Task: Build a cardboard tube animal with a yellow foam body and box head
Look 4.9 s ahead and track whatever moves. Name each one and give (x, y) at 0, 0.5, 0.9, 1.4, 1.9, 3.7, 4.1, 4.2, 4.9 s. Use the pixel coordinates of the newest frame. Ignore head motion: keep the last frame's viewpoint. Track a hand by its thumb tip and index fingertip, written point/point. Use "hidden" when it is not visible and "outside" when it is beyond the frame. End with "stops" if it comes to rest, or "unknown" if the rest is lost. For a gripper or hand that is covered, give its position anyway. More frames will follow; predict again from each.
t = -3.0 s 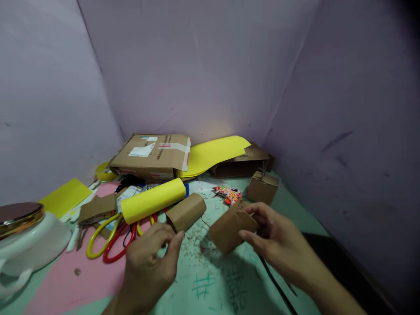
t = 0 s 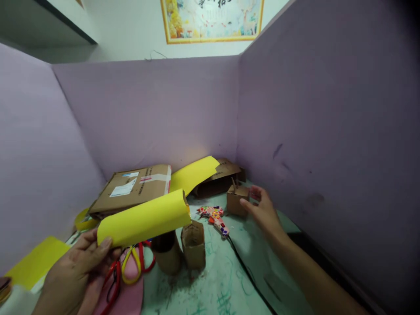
yellow foam-covered tube: (144, 220) (151, 218) (157, 216) (167, 214) (200, 200) hidden (156, 234) stops
small cardboard box head with ears: (238, 200) (238, 200) (238, 200) hidden hidden (237, 199) (220, 181) (216, 187) (208, 188)
right hand: (241, 197)/(248, 187) (236, 211)/(243, 192) (240, 208)/(251, 193) (196, 217)/(197, 207) (215, 207)/(216, 198) (237, 187)/(237, 184) (226, 196)/(226, 157) (222, 196)/(220, 160) (218, 196)/(211, 166)

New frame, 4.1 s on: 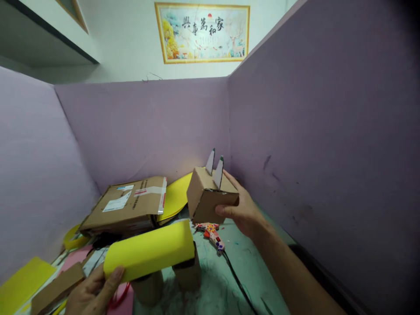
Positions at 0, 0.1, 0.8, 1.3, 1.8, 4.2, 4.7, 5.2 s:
small cardboard box head with ears: (212, 195) (208, 202) (200, 203) (200, 203) (188, 214) stops
left hand: (123, 264)/(124, 262) (122, 263)/(126, 262) (121, 266)/(117, 254) (128, 265)/(127, 262) (127, 265)/(128, 257) (123, 284)/(123, 276) unknown
right hand: (217, 211)/(218, 171) (214, 211)/(213, 174) (209, 211)/(203, 181) (206, 213)/(203, 181) (190, 230)/(193, 190) stops

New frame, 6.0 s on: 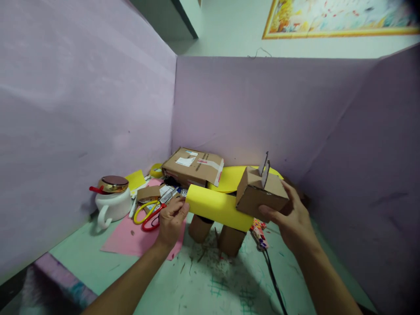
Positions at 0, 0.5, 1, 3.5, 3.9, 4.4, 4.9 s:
left hand: (189, 203)/(190, 215) (189, 203)/(189, 213) (190, 204)/(192, 200) (200, 208)/(195, 195) (197, 208)/(196, 205) (198, 205)/(192, 198) (203, 220)/(197, 194)

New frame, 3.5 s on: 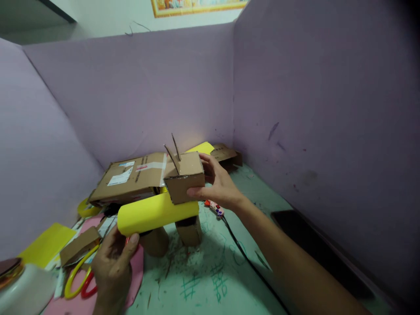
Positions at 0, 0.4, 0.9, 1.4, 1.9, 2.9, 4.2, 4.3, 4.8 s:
left hand: (136, 232)/(129, 220) (131, 235)/(132, 231) (135, 229)/(130, 224) (146, 242)/(135, 215) (164, 239)/(148, 226) (134, 228)/(134, 223) (135, 229)/(134, 226) (135, 229)/(133, 226) (133, 232)/(130, 229)
right hand: (187, 194)/(193, 157) (185, 194)/(193, 156) (185, 194)/(194, 156) (185, 192)/(192, 157) (185, 193)/(193, 157) (184, 194)/(191, 157) (190, 184)/(193, 152) (190, 184)/(193, 153) (189, 189)/(191, 156)

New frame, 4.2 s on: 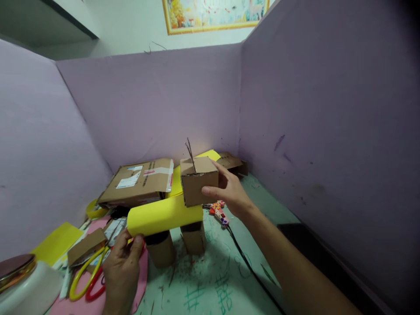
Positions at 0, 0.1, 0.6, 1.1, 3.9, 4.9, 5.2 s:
cardboard tube with a glued seam: (194, 239) (194, 239) (194, 239) (194, 239) (199, 238) (181, 256) (187, 262)
yellow foam-covered tube: (165, 215) (165, 216) (164, 216) hidden (217, 189) stops
small cardboard box head with ears: (199, 181) (200, 181) (197, 181) (196, 181) (255, 189) stops
right hand: (200, 191)/(203, 161) (201, 191)/(203, 161) (199, 196)/(201, 164) (199, 196)/(201, 164) (195, 241)/(197, 216) (196, 259)/(198, 263) (202, 274)/(200, 267)

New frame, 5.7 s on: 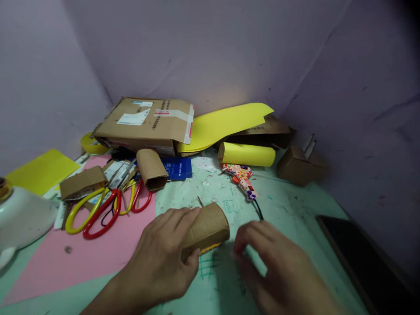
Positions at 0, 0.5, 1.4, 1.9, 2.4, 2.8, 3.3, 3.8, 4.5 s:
cardboard tube with a glued seam: (205, 230) (204, 228) (213, 225) (223, 228) (221, 229) (204, 231) stops
left hand: (190, 246)/(201, 212) (197, 244)/(201, 211) (208, 238)/(209, 206) (215, 234)/(218, 213) (215, 231)/(218, 212) (194, 250)/(205, 208) (187, 247)/(199, 212) (186, 245)/(197, 210) (186, 249)/(196, 211)
right hand: (235, 253)/(230, 251) (210, 278)/(198, 256) (210, 288)/(202, 259) (211, 280)/(201, 253) (208, 285)/(200, 255) (210, 289)/(200, 260) (227, 289)/(200, 263) (214, 285)/(196, 259) (211, 286)/(194, 262)

